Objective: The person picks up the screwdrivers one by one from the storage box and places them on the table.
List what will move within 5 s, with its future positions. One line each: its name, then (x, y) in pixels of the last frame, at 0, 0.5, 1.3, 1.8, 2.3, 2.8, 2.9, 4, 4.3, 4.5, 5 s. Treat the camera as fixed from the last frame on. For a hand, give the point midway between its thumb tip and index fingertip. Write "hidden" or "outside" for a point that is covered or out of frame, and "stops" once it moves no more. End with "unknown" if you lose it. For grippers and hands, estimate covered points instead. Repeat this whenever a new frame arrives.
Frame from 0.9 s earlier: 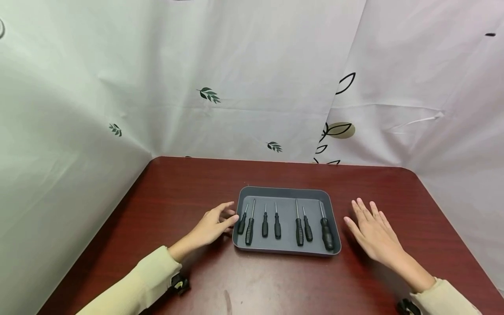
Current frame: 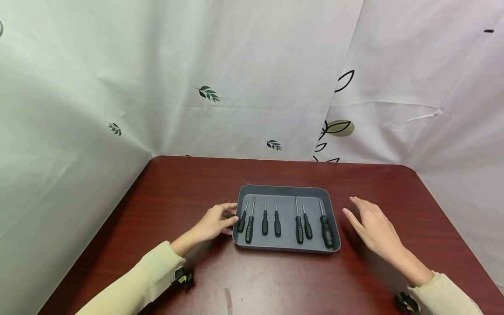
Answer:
right hand: (347, 206) (344, 204) (325, 203) (307, 206) (292, 209) (282, 215) (280, 216) (273, 217) stops

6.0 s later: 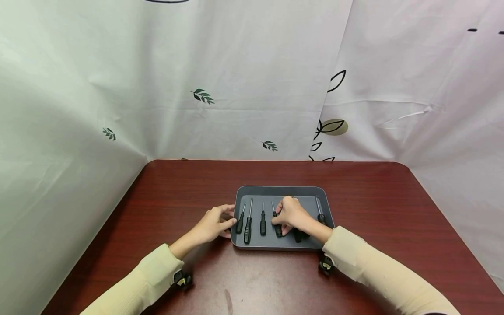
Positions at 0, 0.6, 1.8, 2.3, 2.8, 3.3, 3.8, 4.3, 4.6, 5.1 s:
small black-handled screwdriver: (276, 222) (277, 219) (280, 217) (282, 216) (285, 217) (288, 215) (295, 214) (304, 211) (309, 209) (317, 209)
right hand: (271, 220) (271, 217) (274, 214) (276, 215) (279, 215) (283, 213) (291, 212) (299, 208) (305, 206) (313, 206)

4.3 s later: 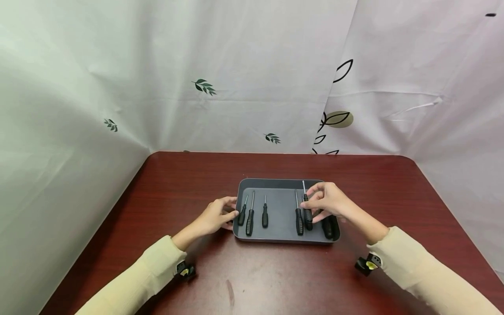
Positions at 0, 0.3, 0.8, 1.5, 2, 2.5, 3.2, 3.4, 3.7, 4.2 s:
small black-handled screwdriver: (306, 205) (311, 204) (320, 203) (331, 204) (339, 204) (343, 205) (344, 208) stops
right hand: (301, 203) (307, 200) (316, 200) (328, 201) (336, 201) (339, 203) (340, 207) stops

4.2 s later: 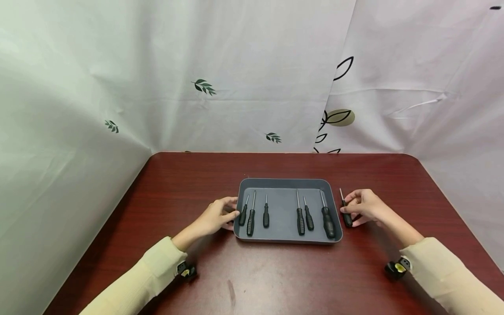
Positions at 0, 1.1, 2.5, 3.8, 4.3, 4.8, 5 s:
right hand: (342, 209) (343, 210) (345, 201) (324, 195) (312, 199) (302, 201) (299, 202)

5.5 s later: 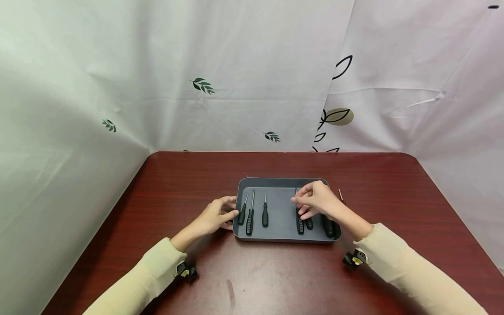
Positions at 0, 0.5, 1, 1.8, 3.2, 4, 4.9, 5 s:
right hand: (291, 202) (283, 205) (275, 209) (263, 211) (260, 211) (264, 208) stops

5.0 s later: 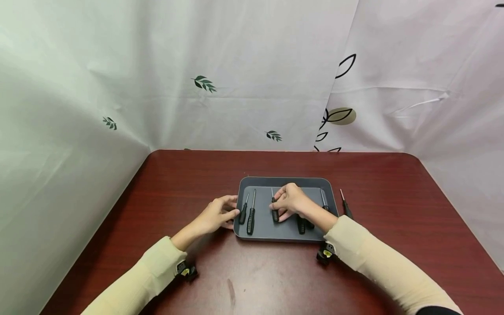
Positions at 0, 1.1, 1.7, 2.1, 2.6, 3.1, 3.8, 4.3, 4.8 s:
small black-handled screwdriver: (274, 208) (278, 206) (281, 205) (284, 204) (290, 203) (295, 203) (304, 202) (312, 201) (321, 201)
right hand: (269, 205) (273, 203) (276, 202) (279, 202) (285, 201) (291, 200) (301, 199) (308, 199) (318, 197)

